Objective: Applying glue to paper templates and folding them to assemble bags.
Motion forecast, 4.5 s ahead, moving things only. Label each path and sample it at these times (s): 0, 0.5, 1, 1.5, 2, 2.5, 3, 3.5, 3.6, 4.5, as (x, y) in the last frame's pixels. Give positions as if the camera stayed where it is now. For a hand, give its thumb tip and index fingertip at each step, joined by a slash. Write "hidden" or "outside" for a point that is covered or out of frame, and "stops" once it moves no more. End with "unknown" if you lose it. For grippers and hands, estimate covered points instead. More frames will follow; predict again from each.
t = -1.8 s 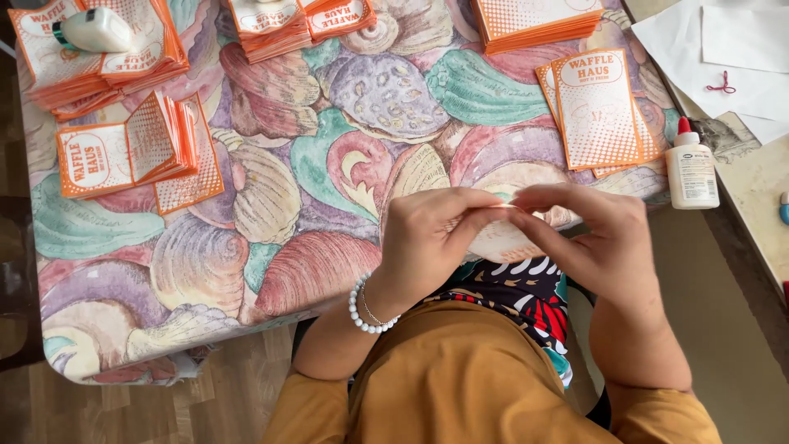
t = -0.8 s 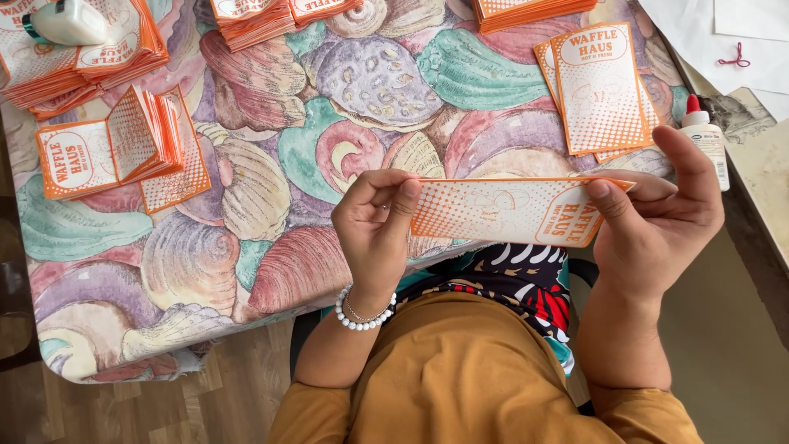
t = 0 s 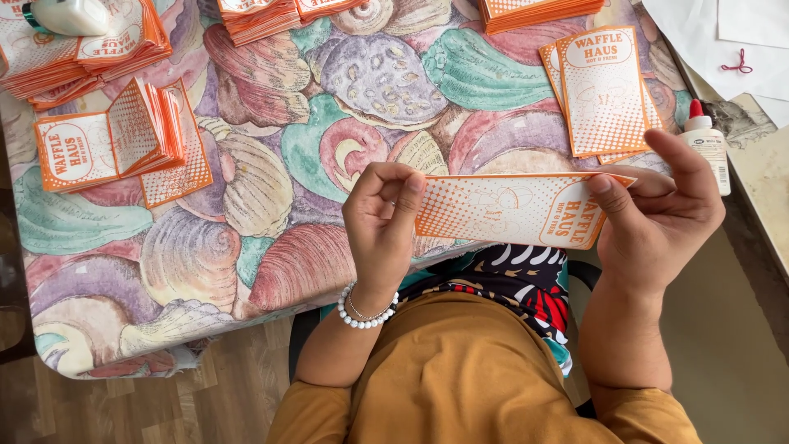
orange and white paper bag: (512, 210) (508, 210) (443, 192) (459, 189) (419, 153) (432, 147) (437, 150) (464, 149) (466, 150) (610, 64)
thin stack of orange and white paper bags: (602, 94) (602, 94) (602, 94) (602, 94) (602, 94) (602, 94) (602, 94) (602, 94) (602, 94) (611, 118)
left hand: (419, 179)/(415, 182) (418, 180)/(414, 179) (419, 176)/(419, 181) (396, 161)/(394, 166) (341, 136)/(339, 143) (351, 135)/(350, 140) (349, 143)/(347, 147) (375, 132)/(373, 134) (376, 136)/(374, 138) (608, 77)/(556, 67)
right hand: (592, 177)/(651, 138) (588, 174)/(614, 160) (433, 200)/(443, 156) (520, 154)/(522, 158) (492, 121)/(516, 56) (507, 116)/(534, 62) (518, 126)/(593, 38) (542, 119)/(614, 40) (550, 126)/(596, 55) (612, 82)/(668, 38)

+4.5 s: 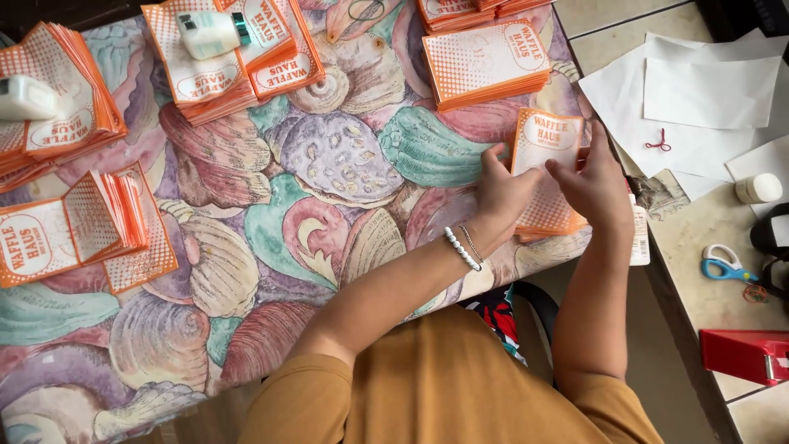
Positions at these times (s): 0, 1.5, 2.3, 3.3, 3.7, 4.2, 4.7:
thin stack of orange and white paper bags: (550, 197) (533, 127) (487, 63) hidden hidden hidden hidden
thick stack of orange and white paper bags: (487, 63) (487, 63) (487, 76) (312, 123) (303, 125) (304, 124) (311, 130)
left hand: (543, 170)/(502, 147) (497, 138)/(503, 100) (461, 73)/(450, 64) (256, 145)/(219, 119) (214, 138)/(242, 126) (216, 139)/(249, 139) (220, 145)/(249, 162)
right hand: (550, 166)/(597, 126) (564, 112)/(608, 66) (522, 56)/(559, 31) (346, 131)/(339, 93) (303, 148)/(302, 80) (282, 166)/(233, 115) (283, 153)/(279, 137)

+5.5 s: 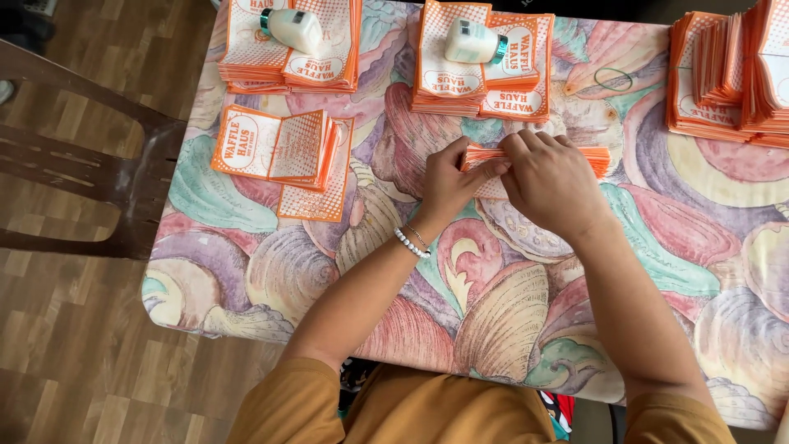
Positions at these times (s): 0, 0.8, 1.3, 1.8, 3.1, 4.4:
thick stack of orange and white paper bags: (536, 163) (564, 173) (573, 63) (529, 61) (516, 60) (516, 60)
small white bottle with teal cap: (476, 44) (479, 45) (472, 33) (486, 19) (484, 43) (484, 43)
small white bottle with teal cap: (292, 30) (292, 30) (292, 30) (292, 30) (292, 30) (372, 107)
left hand: (504, 165)/(475, 169) (482, 61)/(492, 2) (465, 59)/(474, 24) (481, 47)/(484, 5) outside (256, 32)/(253, 14)
right hand: (507, 170)/(514, 159) (574, 151)/(563, 143) (599, 58)/(585, 45) (555, 57)/(548, 49) (475, 5)/outside (385, 133)/(386, 95)

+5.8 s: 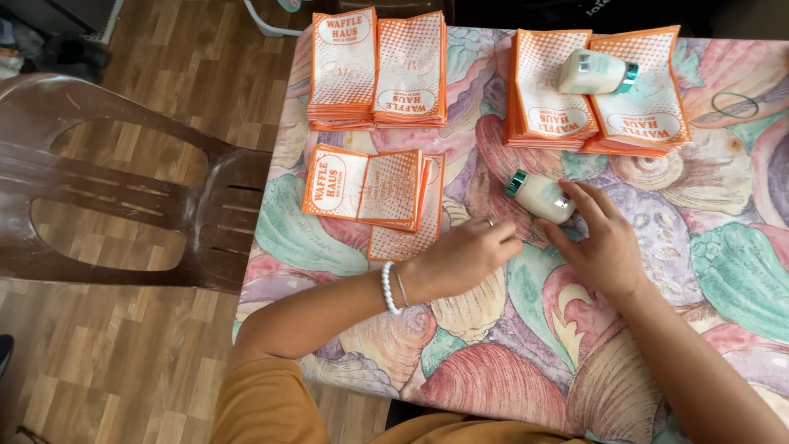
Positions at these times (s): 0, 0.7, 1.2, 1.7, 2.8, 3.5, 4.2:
small white bottle with teal cap: (541, 196) (541, 194) (543, 193) (544, 189) (560, 196) stops
stack of orange and white paper templates: (343, 64) (343, 64) (347, 60) (341, 30) (652, 287) (660, 297) (643, 280)
left hand: (501, 245)/(510, 253) (332, 131)/(341, 91) (335, 119)/(343, 90) (309, 54)/(311, 53) (588, 256)/(585, 254) (632, 349)/(669, 248) (588, 318)/(641, 231)
right hand: (545, 218)/(563, 180) (546, 220)/(562, 180) (547, 220)/(563, 180) (548, 217)/(567, 175) (645, 311)/(702, 270) (657, 322)/(675, 278) (633, 295)/(646, 240)

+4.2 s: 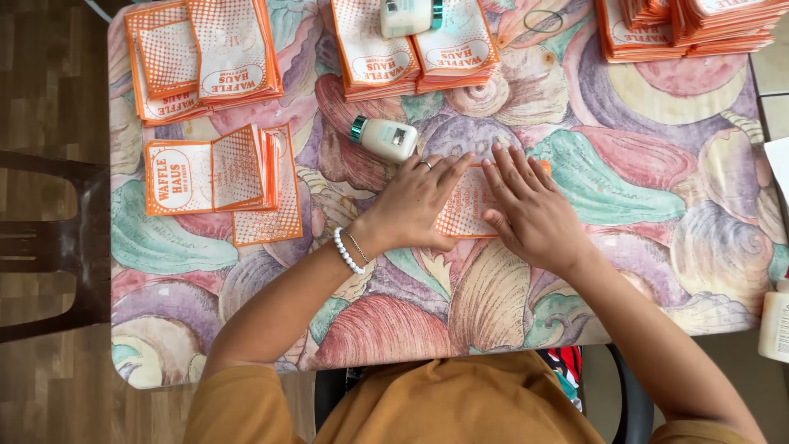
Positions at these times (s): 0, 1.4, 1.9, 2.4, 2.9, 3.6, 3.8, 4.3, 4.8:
stack of orange and white paper templates: (483, 201) (486, 199) (497, 211) (472, 179) (480, 205) (495, 193) (495, 188) (491, 194) (489, 203)
left hand: (455, 249)/(473, 156) (454, 241)/(481, 160) (445, 249)/(488, 163) (458, 202)/(428, 152) (445, 203)/(443, 185) (457, 216)/(438, 168) (451, 215)/(423, 164) (463, 233)/(427, 174) (471, 228)/(412, 163)
right hand: (481, 217)/(484, 163) (494, 245)/(494, 160) (491, 194)/(488, 170) (497, 189)/(499, 175) (512, 219)/(502, 198) (525, 193)/(522, 190) (541, 185)/(533, 167) (541, 193)/(514, 183) (547, 199)/(504, 167)

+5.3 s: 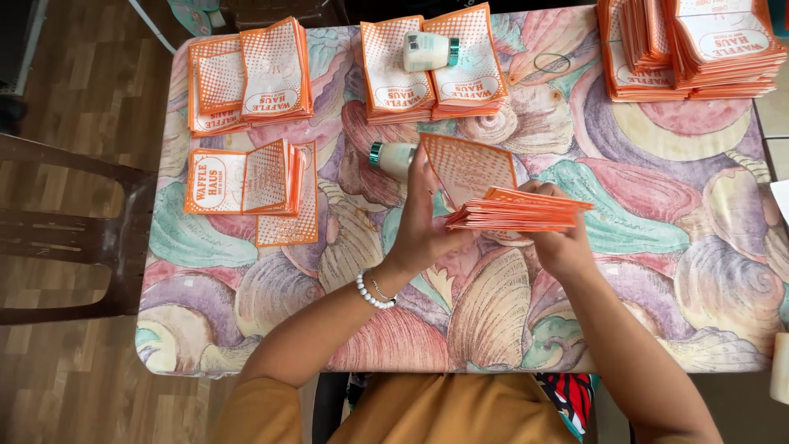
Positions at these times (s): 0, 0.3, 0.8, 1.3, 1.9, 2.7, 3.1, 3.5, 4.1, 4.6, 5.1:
stack of orange and white paper templates: (512, 210) (510, 186) (510, 203) (530, 244) (516, 226) (516, 217) (521, 212) (519, 210) (524, 217) (511, 214) (522, 216)
left hand: (475, 233)/(423, 140) (491, 224)/(478, 160) (488, 230)/(481, 201) (501, 302)/(492, 163) (477, 268)/(503, 206) (482, 259)/(491, 203) (531, 243)/(525, 190) (522, 246)/(511, 201) (482, 257)/(508, 192) (479, 260)/(497, 189) (480, 259)/(508, 184)
right hand: (516, 223)/(521, 212) (522, 219)/(547, 168) (515, 228)/(531, 200) (532, 224)/(503, 215) (542, 276)/(515, 177) (500, 238)/(496, 197) (506, 236)/(499, 196) (527, 244)/(520, 176) (554, 260)/(529, 172) (503, 225)/(507, 184) (554, 257)/(532, 165)

